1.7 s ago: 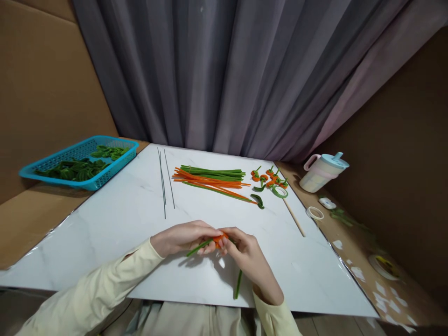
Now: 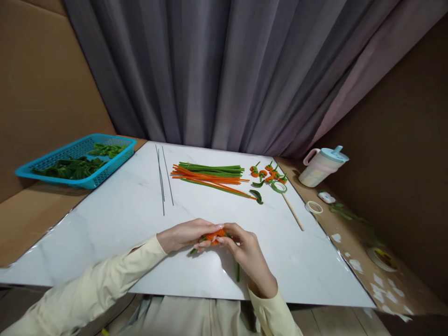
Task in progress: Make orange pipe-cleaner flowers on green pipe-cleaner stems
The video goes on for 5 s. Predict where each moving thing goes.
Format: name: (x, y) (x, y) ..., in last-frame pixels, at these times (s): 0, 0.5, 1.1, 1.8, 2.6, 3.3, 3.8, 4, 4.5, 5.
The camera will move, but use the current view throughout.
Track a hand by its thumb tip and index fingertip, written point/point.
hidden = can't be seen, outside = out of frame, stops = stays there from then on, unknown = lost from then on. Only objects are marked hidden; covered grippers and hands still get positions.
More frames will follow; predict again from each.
orange pipe-cleaner flower with long green stem: (215, 237) (212, 247) (209, 246) (213, 240) (208, 246) (213, 239) (217, 220) (220, 225) (228, 230) (228, 227)
left hand: (224, 224)/(218, 241) (223, 231)/(214, 252) (221, 237)/(210, 251) (223, 229)/(212, 245) (221, 239)/(206, 248) (223, 227)/(211, 246) (223, 221)/(219, 227) (222, 233)/(222, 221) (221, 228)/(217, 215) (222, 222)/(223, 220)
right hand: (221, 235)/(218, 232) (221, 240)/(215, 243) (223, 237)/(220, 239) (230, 230)/(229, 230) (232, 234)/(227, 230) (230, 229)/(227, 226) (227, 230)/(223, 236) (229, 232)/(224, 227) (231, 226)/(233, 224) (231, 226)/(231, 221)

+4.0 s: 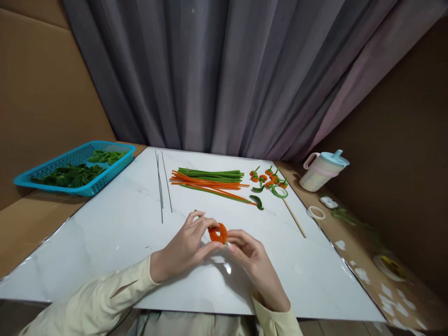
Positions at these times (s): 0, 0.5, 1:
orange pipe-cleaner flower with long green stem: (218, 234) (227, 240) (227, 236)
left hand: (221, 243)/(220, 230) (220, 237)/(216, 224) (220, 231)/(222, 228)
right hand: (228, 242)/(223, 236) (230, 236)/(233, 233) (231, 236)/(230, 230)

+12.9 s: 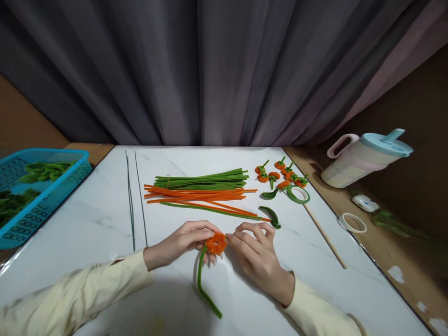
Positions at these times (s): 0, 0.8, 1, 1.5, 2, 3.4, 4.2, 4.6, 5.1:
orange pipe-cleaner flower with long green stem: (216, 244) (216, 241) (218, 246) (210, 260) (222, 242) (224, 246) (221, 247) (219, 250) (215, 216)
left hand: (216, 234)/(222, 239) (217, 238)/(219, 236) (220, 242)/(223, 240) (219, 252)/(218, 256) (219, 242)/(222, 235) (222, 246)/(221, 249) (224, 247)/(221, 245) (224, 256)/(225, 247) (221, 213)/(222, 206)
right hand: (236, 240)/(227, 240) (222, 250)/(219, 263) (227, 252)/(223, 260) (221, 259)/(225, 274) (234, 253)/(226, 245) (217, 256)/(222, 215) (221, 253)/(220, 219) (222, 256)/(216, 223) (244, 231)/(230, 227)

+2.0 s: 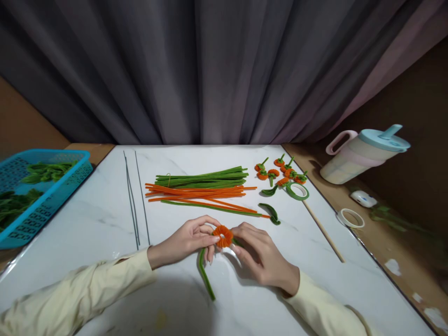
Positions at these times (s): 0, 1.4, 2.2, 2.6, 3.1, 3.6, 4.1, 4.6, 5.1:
orange pipe-cleaner flower with long green stem: (223, 237) (224, 241) (221, 243) (220, 245) (215, 212) (229, 239) (238, 203) (228, 198) (232, 202)
left hand: (220, 237)/(222, 231) (223, 241)/(222, 245) (224, 242)/(222, 240) (225, 250)/(225, 243) (221, 208)/(222, 202) (229, 231)/(233, 227) (225, 195)/(222, 187) (235, 193)/(233, 202) (242, 208)/(236, 216)
right hand: (234, 247)/(227, 240) (218, 251)/(223, 211) (221, 248)/(220, 215) (223, 251)/(216, 219) (244, 225)/(230, 222) (243, 246)/(253, 271) (256, 219)/(255, 239) (250, 220)/(235, 215) (247, 213)/(241, 221)

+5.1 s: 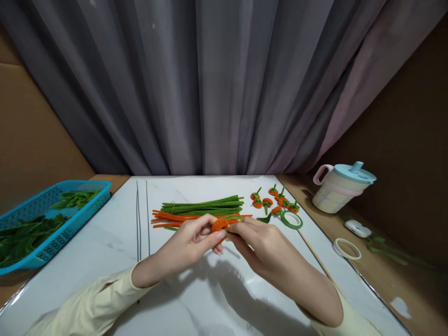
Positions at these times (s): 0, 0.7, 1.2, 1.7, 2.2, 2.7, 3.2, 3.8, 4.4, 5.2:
orange pipe-cleaner flower with long green stem: (221, 226) (218, 224) (219, 227) (218, 225) (221, 229) (221, 235) (219, 233) (219, 238) (222, 234) (223, 232)
left hand: (227, 230)/(224, 238) (224, 228)/(226, 219) (225, 233)/(231, 229) (223, 227)/(225, 215) (225, 234)/(227, 222) (224, 239)/(230, 227) (224, 228)/(227, 230) (222, 230)/(217, 246) (223, 224)/(228, 225) (225, 230)/(230, 223)
right hand: (232, 235)/(228, 243) (229, 233)/(231, 242) (227, 233)/(228, 245) (239, 230)/(229, 224) (230, 236)/(225, 222) (235, 231)/(231, 240) (231, 233)/(223, 235) (230, 238)/(222, 247) (235, 231)/(230, 238) (231, 231)/(229, 229)

